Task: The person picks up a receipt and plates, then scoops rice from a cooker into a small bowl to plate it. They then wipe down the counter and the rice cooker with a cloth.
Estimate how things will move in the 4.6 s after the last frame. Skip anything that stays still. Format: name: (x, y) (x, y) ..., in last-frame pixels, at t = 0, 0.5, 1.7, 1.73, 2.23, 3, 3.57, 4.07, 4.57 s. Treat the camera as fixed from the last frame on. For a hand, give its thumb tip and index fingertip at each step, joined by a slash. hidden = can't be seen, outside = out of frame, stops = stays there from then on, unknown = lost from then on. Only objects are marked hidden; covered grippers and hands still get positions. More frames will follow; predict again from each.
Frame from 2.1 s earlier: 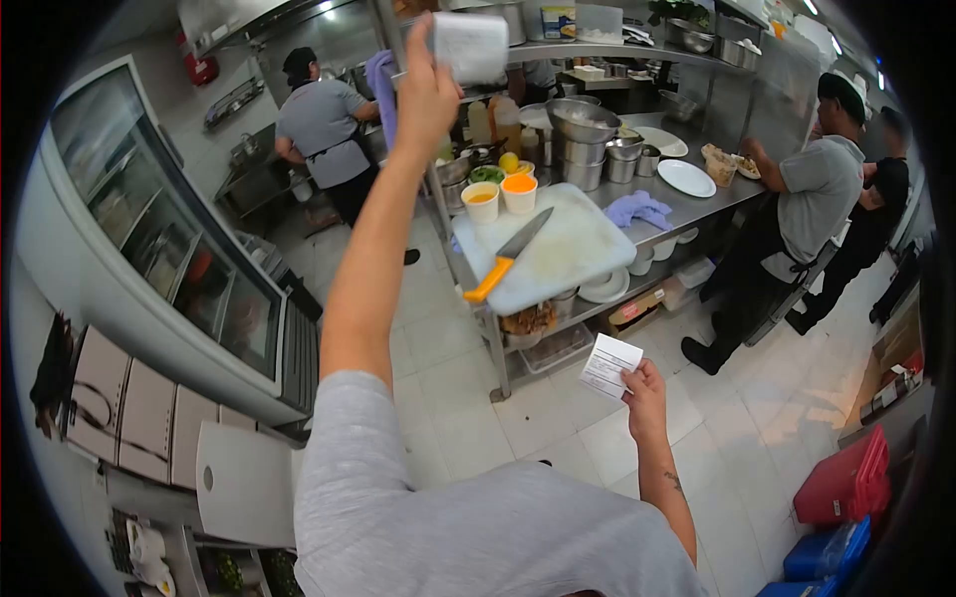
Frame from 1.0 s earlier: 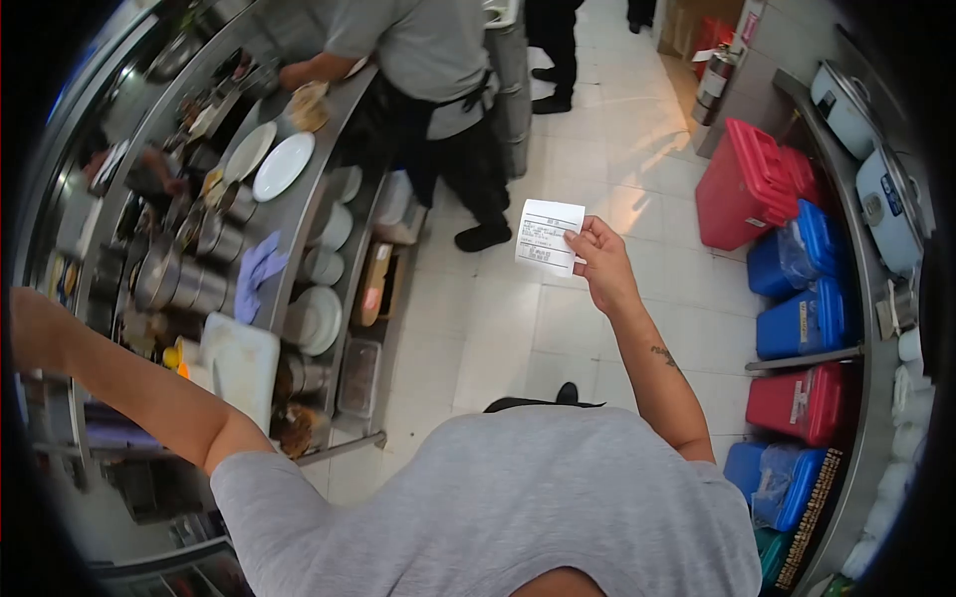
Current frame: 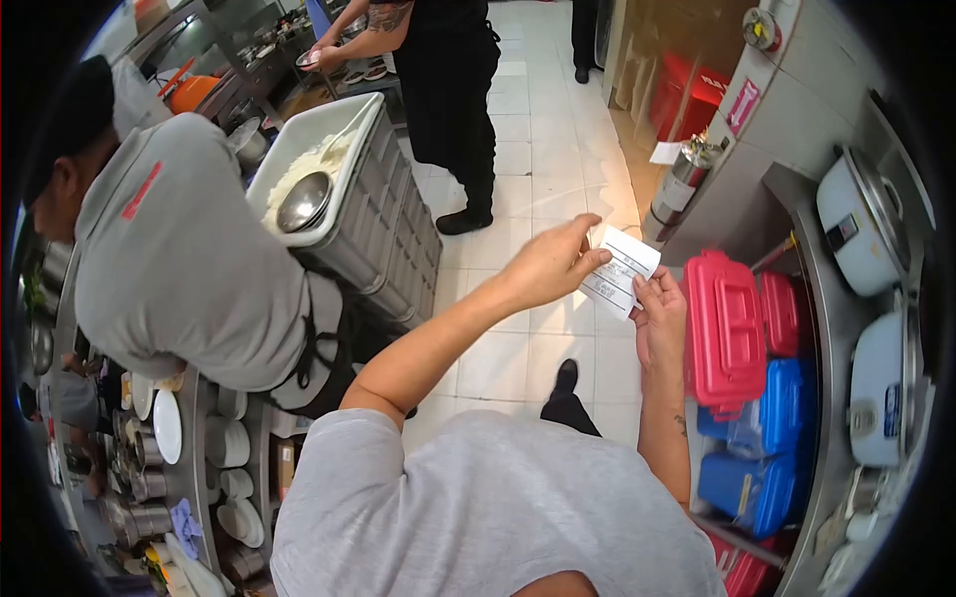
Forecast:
white paper receipt: (620, 270) (586, 82) outside outside outside hidden hidden hidden hidden
left hand: (600, 252)/(595, 230) (569, 87)/(566, 70) outside outside outside outside unknown
right hand: (641, 276)/(641, 267) (595, 81)/(592, 77) outside outside outside outside unknown

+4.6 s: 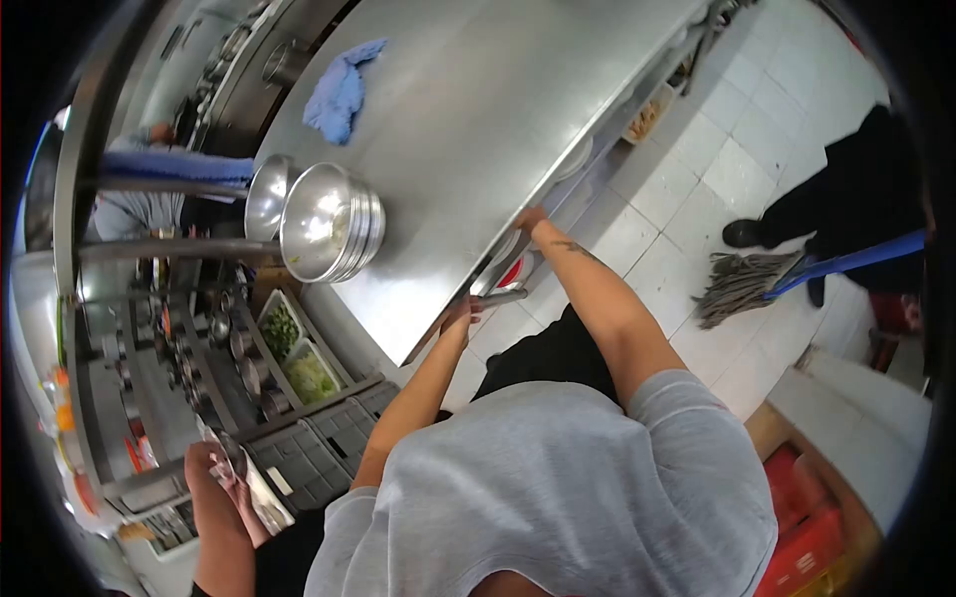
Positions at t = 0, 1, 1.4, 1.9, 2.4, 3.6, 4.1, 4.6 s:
round white plate: hidden (502, 241) (541, 221) (632, 223) (603, 239) (647, 193) (662, 163) (698, 156)
round white plate: hidden hidden hidden (479, 223) (498, 252) (626, 283) (666, 266) (700, 267)
round white plate: hidden hidden hidden hidden hidden (493, 239) (511, 259) (571, 304)
left hand: (469, 289)/(476, 295) (439, 261)/(442, 256) (436, 275)/(446, 266) (426, 261)/(436, 256) (462, 284)/(466, 281) (429, 257)/(439, 256) (479, 292)/(481, 287) (540, 351)/(545, 343)
right hand: (507, 213)/(510, 200) (489, 171)/(493, 152) (565, 202)/(565, 174) (675, 257)/(681, 232) (650, 248)/(649, 225) (705, 278)/(687, 269) (739, 260)/(721, 253) (779, 277)/(758, 265)

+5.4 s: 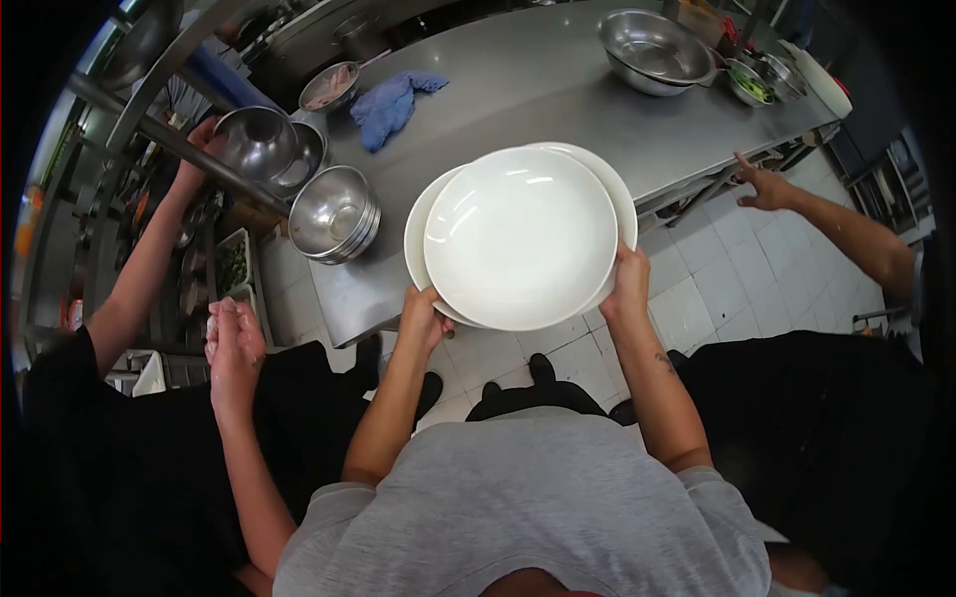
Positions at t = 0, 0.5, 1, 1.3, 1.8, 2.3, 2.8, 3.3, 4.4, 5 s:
round white plate: (590, 176) (559, 151) (561, 168) (587, 176) (679, 284) (527, 351) hidden hidden hidden hidden
round white plate: (520, 239) (497, 209) (483, 230) (479, 239) (454, 264) (457, 276) (343, 335) (215, 453) (214, 580) outside
left hand: (443, 281)/(453, 282) (448, 255)/(444, 257) (432, 270)/(441, 268) (434, 277)/(446, 278) (419, 297)/(431, 294) (423, 316)/(431, 310) (334, 397)/(338, 373) (258, 505)/(261, 492) (243, 590)/(245, 586) outside
right hand: (616, 230)/(605, 223) (582, 168)/(574, 164) (602, 164)/(601, 157) (636, 170)/(638, 159) (733, 330)/(738, 321) (571, 315)/(570, 308) (475, 271)/(467, 273) (425, 262)/(423, 266) (203, 534)/(214, 537) (201, 585)/(208, 584)

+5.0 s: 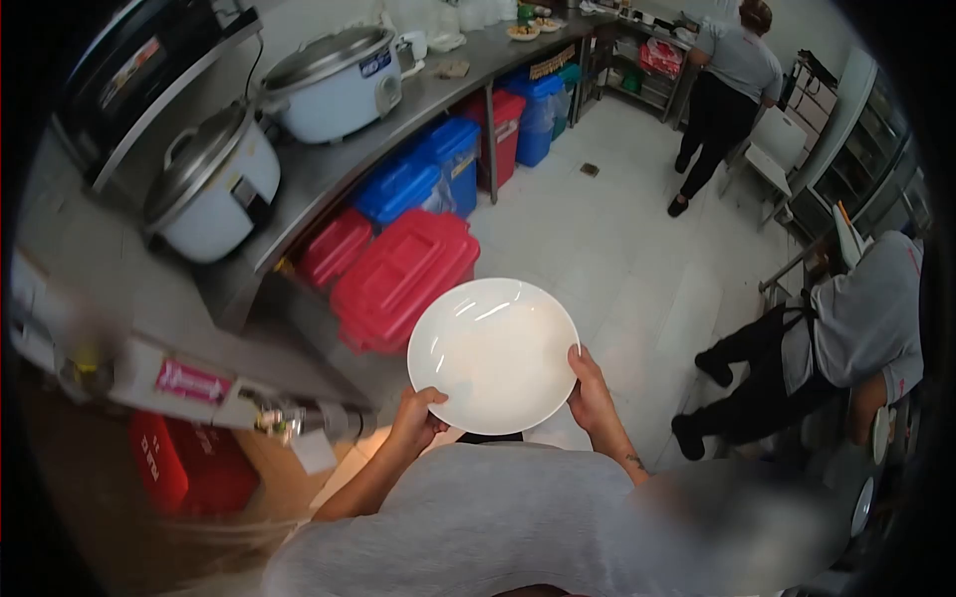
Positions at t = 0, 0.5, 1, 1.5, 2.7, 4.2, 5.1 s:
round white plate: (493, 355) (508, 127) (498, 63) (485, 55) (501, 32) stops
square white bowl of food: (523, 31) (523, 31) (523, 31) (523, 31) (529, 17) (540, 7) (540, 7)
square white bowl of food: (550, 24) (550, 24) (550, 24) (550, 24) (566, 11) stops
left hand: (445, 393)/(453, 382) (496, 130)/(497, 134) (505, 62)/(503, 63) (495, 49)/(494, 53) (532, 18)/(531, 20) (552, 14)/(548, 13) (548, 21)/(544, 20)
right hand: (576, 343)/(564, 336) (665, 231)/(661, 230) (618, 57)/(613, 57) (598, 40)/(594, 41) (577, 14)/(572, 16) (581, 9)/(577, 11) (599, 13)/(600, 14)

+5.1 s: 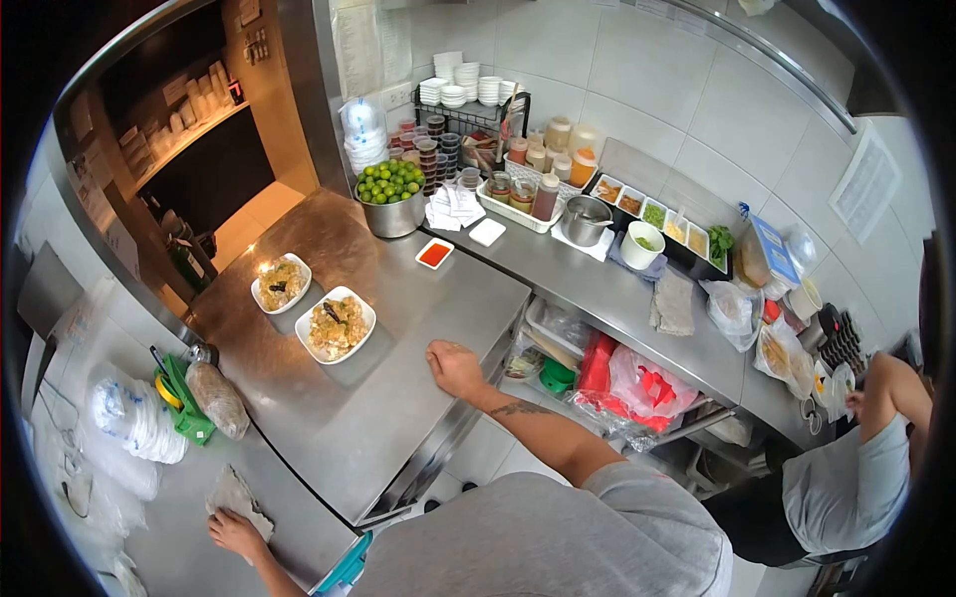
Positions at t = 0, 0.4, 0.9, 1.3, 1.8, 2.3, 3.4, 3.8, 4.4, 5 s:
left hand: (224, 512)/(216, 511) (225, 512)/(220, 510) (225, 511)/(217, 508) (286, 440)/(275, 429) (456, 227)/(452, 229) (450, 209)/(443, 202) (436, 418)/(444, 425) outside outside outside
right hand: (431, 355)/(436, 354) (429, 356)/(437, 359) (441, 343)/(440, 341) (478, 289)/(480, 291) (501, 272)/(506, 273) (499, 271)/(504, 270) (488, 285)/(489, 283) (327, 514)/(326, 511) outside outside/(290, 594)

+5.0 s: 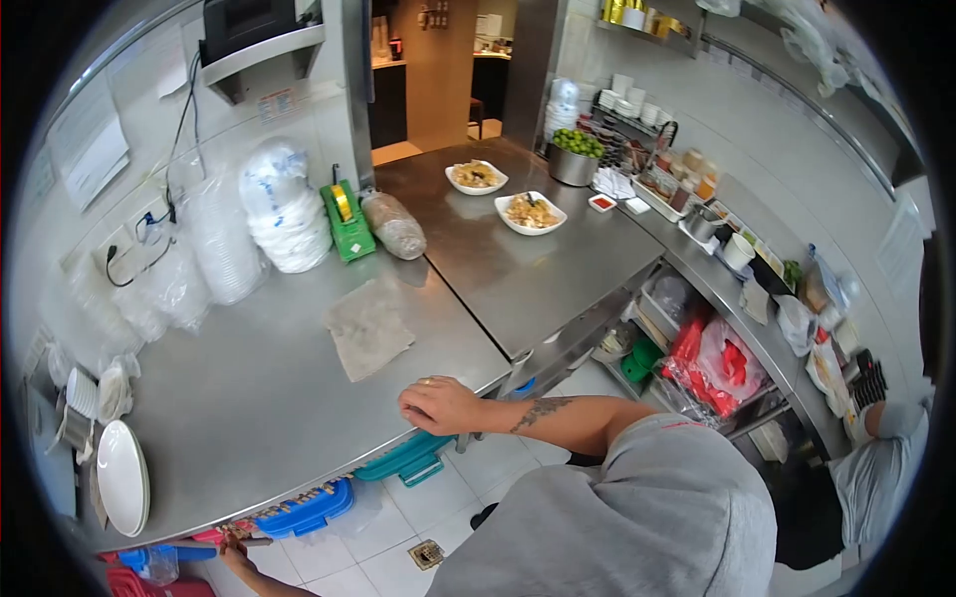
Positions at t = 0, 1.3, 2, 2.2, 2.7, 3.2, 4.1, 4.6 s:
wooden clothespin: hidden (293, 518) (271, 555) (263, 596) (535, 220) (579, 203) (570, 211) (570, 211)
wooden clothespin: hidden (284, 526) (267, 535) (247, 572) (519, 204) (505, 193) (487, 179) hidden
left hand: (224, 531)/(228, 536) (274, 518)/(274, 507) (273, 547)/(274, 546) (253, 574)/(259, 575) (522, 211)/(514, 207) (569, 202)/(572, 193) (478, 177)/(483, 175) (510, 170)/(509, 168)
right hand: (414, 414)/(414, 407) (394, 420)/(399, 415) (412, 409)/(411, 402) (446, 389)/(445, 384) (581, 264)/(578, 262) (589, 255)/(587, 254) stops

